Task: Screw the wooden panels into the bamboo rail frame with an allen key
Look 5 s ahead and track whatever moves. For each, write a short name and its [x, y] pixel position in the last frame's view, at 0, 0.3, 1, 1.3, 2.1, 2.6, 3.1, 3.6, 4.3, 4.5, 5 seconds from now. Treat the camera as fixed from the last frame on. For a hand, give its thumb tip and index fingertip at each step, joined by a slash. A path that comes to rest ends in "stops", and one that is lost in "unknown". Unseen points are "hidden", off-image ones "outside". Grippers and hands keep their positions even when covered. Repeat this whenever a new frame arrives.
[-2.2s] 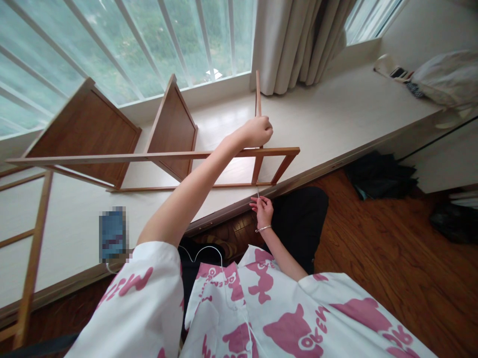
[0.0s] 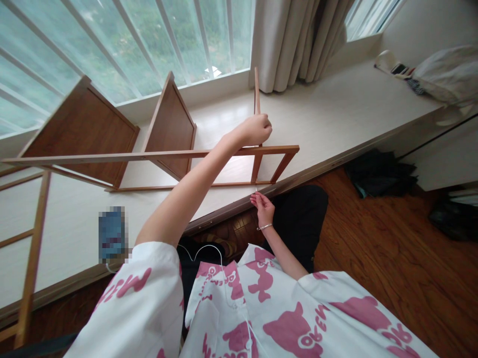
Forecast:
right hand: [259, 197]/[257, 194] [260, 197]/[258, 195] [257, 199]/[259, 196] [258, 198]/[262, 198] [260, 198]/[259, 200] [259, 198]/[256, 203] [258, 196]/[251, 204] [257, 195]/[252, 202] [257, 196]/[260, 201] [261, 193]/[259, 199] [257, 196]/[253, 202]

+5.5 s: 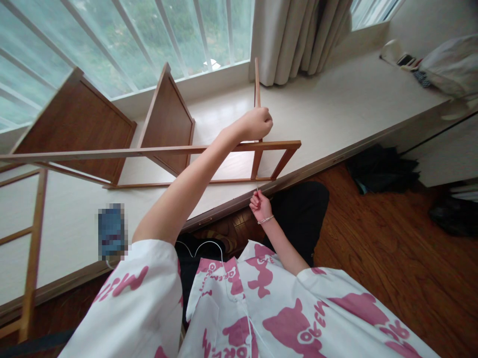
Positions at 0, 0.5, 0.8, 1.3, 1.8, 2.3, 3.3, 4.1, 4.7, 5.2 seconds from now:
wooden shelf panel: [258, 103] [258, 103] [257, 103] [257, 103] [260, 102] [264, 102] [267, 99] [262, 99] stops
left hand: [269, 124]/[269, 133] [268, 126]/[269, 133] [268, 126]/[268, 134] [268, 125]/[270, 132] [268, 122]/[273, 123] [277, 122]/[276, 129] [300, 110]/[273, 129] [294, 107]/[277, 129] [285, 113]/[277, 127] [281, 114]/[276, 126]

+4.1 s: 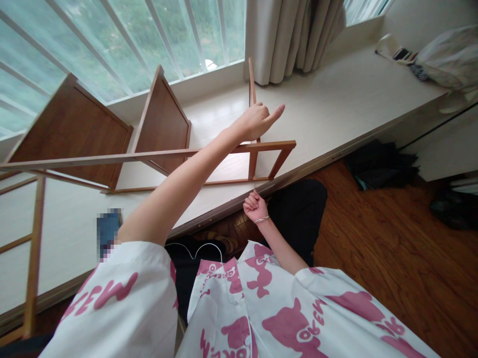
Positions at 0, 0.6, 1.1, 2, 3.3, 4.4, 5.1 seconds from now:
left hand: [285, 107]/[270, 130] [277, 114]/[270, 127] [273, 115]/[269, 126] [273, 116]/[267, 128] [271, 116]/[266, 126] stops

